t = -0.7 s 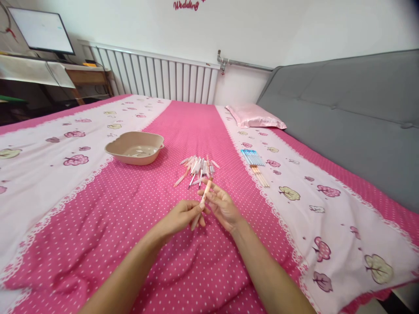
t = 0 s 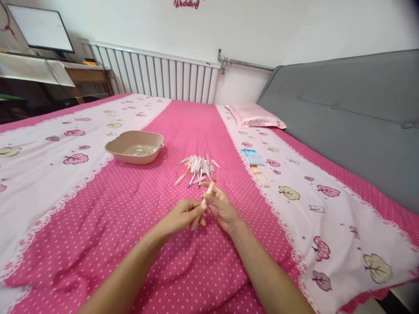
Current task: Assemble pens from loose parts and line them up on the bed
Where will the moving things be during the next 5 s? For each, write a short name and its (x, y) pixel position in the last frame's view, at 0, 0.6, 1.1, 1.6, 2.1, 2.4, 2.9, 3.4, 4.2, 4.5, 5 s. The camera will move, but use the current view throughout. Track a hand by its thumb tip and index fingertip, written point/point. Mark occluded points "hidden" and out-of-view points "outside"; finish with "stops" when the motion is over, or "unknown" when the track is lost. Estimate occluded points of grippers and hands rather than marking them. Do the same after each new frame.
peach pen with brown cap: (204, 203) (202, 201) (204, 203) (202, 202) (202, 201) (203, 200) (202, 200) (201, 205) (194, 198) (196, 199) (193, 194)
left hand: (211, 206)/(202, 223) (209, 203)/(199, 223) (211, 207)/(199, 226) (210, 204)/(200, 224) (209, 203)/(198, 223) (207, 205)/(193, 221) (206, 207)/(193, 223) (209, 204)/(207, 214) (204, 198)/(199, 208) (206, 200)/(199, 210) (195, 196)/(194, 198)
right hand: (204, 194)/(203, 183) (206, 194)/(204, 182) (204, 197)/(203, 184) (207, 194)/(201, 181) (205, 197)/(201, 184) (203, 197)/(201, 185) (202, 198)/(200, 186) (201, 196)/(202, 184) (209, 201)/(203, 192) (210, 203)/(202, 199) (206, 196)/(205, 190)

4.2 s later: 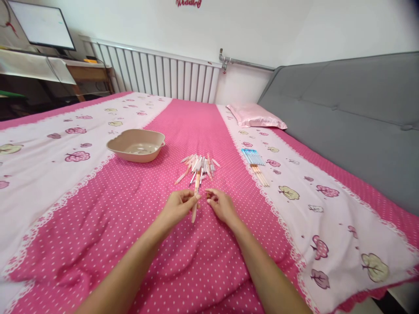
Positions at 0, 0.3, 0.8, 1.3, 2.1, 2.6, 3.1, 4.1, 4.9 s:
left hand: (206, 196)/(200, 206) (207, 198)/(200, 208) (196, 194)/(195, 196) (191, 193)/(190, 194) (190, 195)/(190, 195) stops
right hand: (209, 200)/(204, 190) (210, 201)/(203, 197) (207, 195)/(206, 188) (212, 185)/(211, 180) (215, 184)/(214, 178) (215, 185)/(214, 179) (213, 186)/(213, 180) stops

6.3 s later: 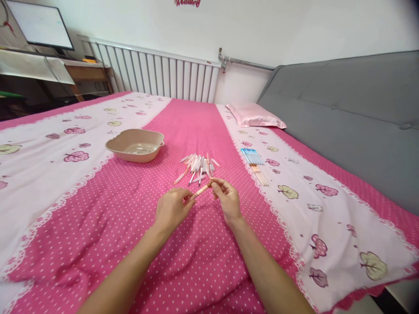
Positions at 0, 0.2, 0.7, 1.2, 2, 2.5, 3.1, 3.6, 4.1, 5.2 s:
peach pen with brown cap: (194, 195) (194, 196) (190, 191) (186, 187) (182, 193) (181, 195) (184, 191) (186, 187) stops
left hand: (194, 198)/(192, 199) (194, 199)/(192, 200) (198, 196)/(192, 196) (195, 193)/(188, 195) (172, 171)/(173, 171) (174, 173)/(174, 179) (185, 179)/(185, 185) (196, 188)/(191, 190) (195, 189)/(191, 190) (180, 175)/(179, 176)
right hand: (212, 184)/(211, 179) (212, 184)/(211, 179) (201, 193)/(202, 187) (188, 213)/(191, 203) (187, 217)/(189, 208) (186, 221)/(189, 211) (188, 215)/(191, 205) (190, 209)/(192, 201) (190, 205)/(193, 198) (194, 203)/(196, 199)

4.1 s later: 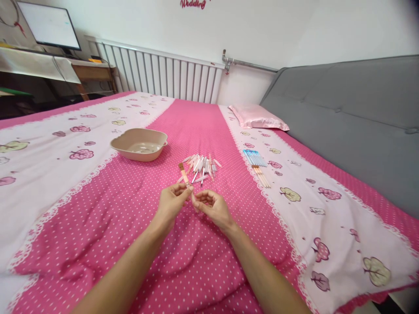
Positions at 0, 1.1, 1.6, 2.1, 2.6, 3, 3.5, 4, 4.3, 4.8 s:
peach pen with brown cap: (189, 186) (190, 185) (186, 191) (193, 183) (225, 171) (252, 166) (271, 172) (267, 172) stops
left hand: (198, 188)/(194, 189) (184, 175)/(182, 175) (178, 172)/(179, 175) (177, 172)/(181, 178) (212, 225)/(210, 201) (211, 235)/(211, 205) (209, 233)/(210, 205) (209, 232)/(210, 204) unknown
right hand: (193, 204)/(196, 198) (197, 202)/(199, 199) (194, 207)/(195, 203) (200, 201)/(201, 197) (226, 184)/(227, 183) (250, 177)/(251, 177) (273, 181)/(273, 180) (270, 180)/(271, 180) stops

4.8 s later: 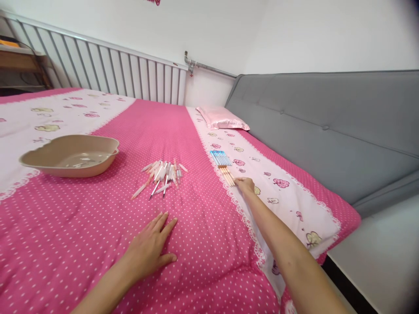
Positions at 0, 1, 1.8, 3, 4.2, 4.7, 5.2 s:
left hand: (172, 255)/(173, 219) (173, 258)/(174, 221) (175, 263)/(175, 223) unknown
right hand: (234, 179)/(236, 180) (234, 175)/(238, 172) (157, 181)/(161, 172) (166, 191)/(169, 179) (181, 188)/(189, 179) (174, 189)/(186, 178) (174, 189)/(185, 178)

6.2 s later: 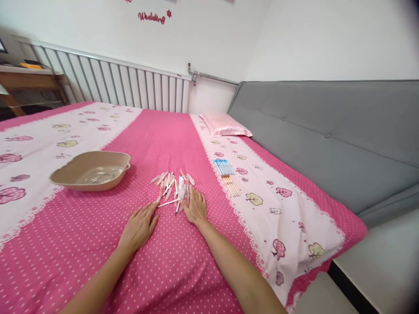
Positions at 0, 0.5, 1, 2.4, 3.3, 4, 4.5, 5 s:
left hand: (158, 216)/(159, 202) (158, 215)/(156, 201) (157, 215)/(157, 201) (154, 176)/(151, 174) (165, 188)/(165, 188) (156, 187)/(156, 184) (158, 187)/(159, 185) (158, 185)/(160, 185)
right hand: (182, 199)/(192, 187) (226, 186)/(234, 179) (230, 185)/(236, 187) (180, 182)/(181, 176) (196, 180)/(193, 177) (187, 180)/(183, 176) (176, 184)/(172, 180) (173, 188)/(170, 188)

